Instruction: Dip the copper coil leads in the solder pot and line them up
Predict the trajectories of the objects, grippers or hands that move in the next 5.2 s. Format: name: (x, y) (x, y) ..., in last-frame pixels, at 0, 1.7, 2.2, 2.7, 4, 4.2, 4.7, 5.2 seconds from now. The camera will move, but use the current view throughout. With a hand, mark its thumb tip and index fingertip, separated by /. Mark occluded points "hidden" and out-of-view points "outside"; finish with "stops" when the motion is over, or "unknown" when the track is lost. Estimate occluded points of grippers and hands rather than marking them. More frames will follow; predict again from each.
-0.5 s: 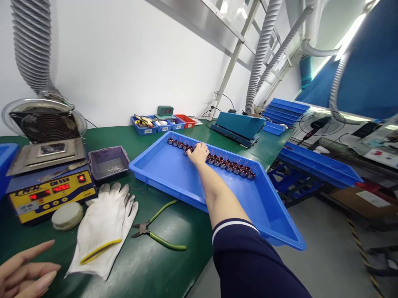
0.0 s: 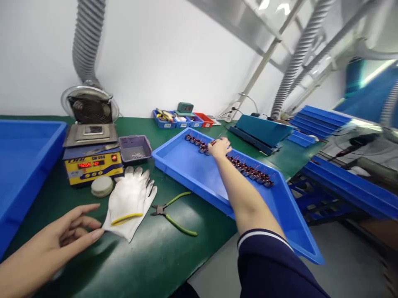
copper wire toroidal coil: (211, 148) (132, 261) (132, 261) (132, 261) (121, 266) (123, 265) (118, 270) (117, 270)
green-handled wire cutters: (171, 212) (171, 212) (171, 212) (171, 212) (158, 228) (158, 228) (156, 231) (157, 232)
right hand: (212, 142)/(213, 143) (148, 262)/(152, 244) (144, 265)/(150, 244) (184, 245)/(176, 193) (164, 237)/(152, 220) (166, 238)/(152, 221) (167, 239)/(152, 223) (168, 239)/(153, 225)

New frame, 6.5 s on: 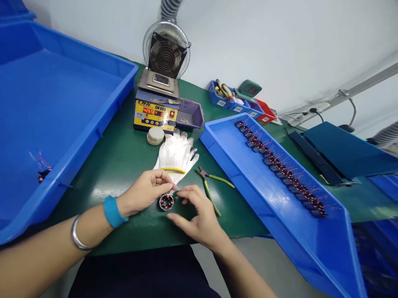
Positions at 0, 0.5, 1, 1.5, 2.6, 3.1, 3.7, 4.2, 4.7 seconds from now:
copper wire toroidal coil: (165, 201) (167, 200) (168, 201) (167, 201) (197, 105) (173, 60) (173, 58) (182, 70) (165, 164)
left hand: (178, 185)/(174, 185) (175, 185)/(171, 186) (175, 182)/(170, 182) (176, 182)/(170, 182) (174, 186)/(172, 178) (168, 208)/(179, 186) (167, 212)/(180, 188) (167, 213)/(180, 187) (157, 162)/(161, 150)
right hand: (170, 213)/(176, 195) (172, 194)/(170, 195) (172, 191)/(172, 185) (172, 192)/(170, 189) (193, 91)/(192, 100) (172, 56)/(175, 70) (173, 53)/(176, 68) (184, 55)/(179, 68) (162, 169)/(161, 151)

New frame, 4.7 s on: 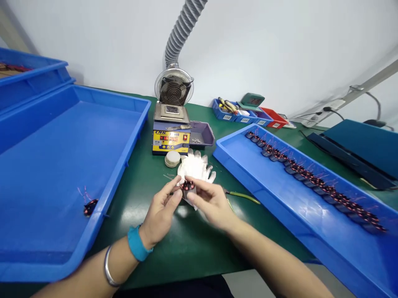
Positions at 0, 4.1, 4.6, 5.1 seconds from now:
copper wire toroidal coil: (91, 207) (168, 194) (181, 194) (187, 189)
left hand: (181, 189)/(181, 175) (170, 167)/(173, 170) (182, 180)/(179, 179) (154, 162)/(157, 170)
right hand: (186, 195)/(182, 177) (176, 210)/(172, 191) (179, 207)/(178, 191) (183, 203)/(182, 183)

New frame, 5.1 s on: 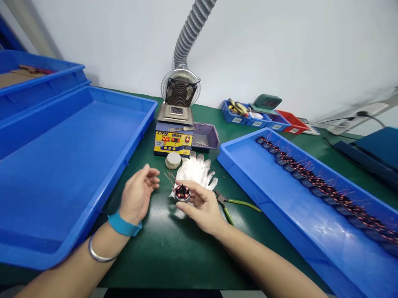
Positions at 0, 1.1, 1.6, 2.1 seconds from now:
copper wire toroidal coil: (182, 193) (172, 95) (176, 91) (178, 95)
left hand: (151, 162)/(155, 170) (192, 223)/(193, 212) (192, 225)/(193, 213) (194, 229)/(194, 214)
right hand: (176, 207)/(177, 186) (170, 92)/(174, 90) (174, 83)/(178, 88) (176, 87)/(180, 94)

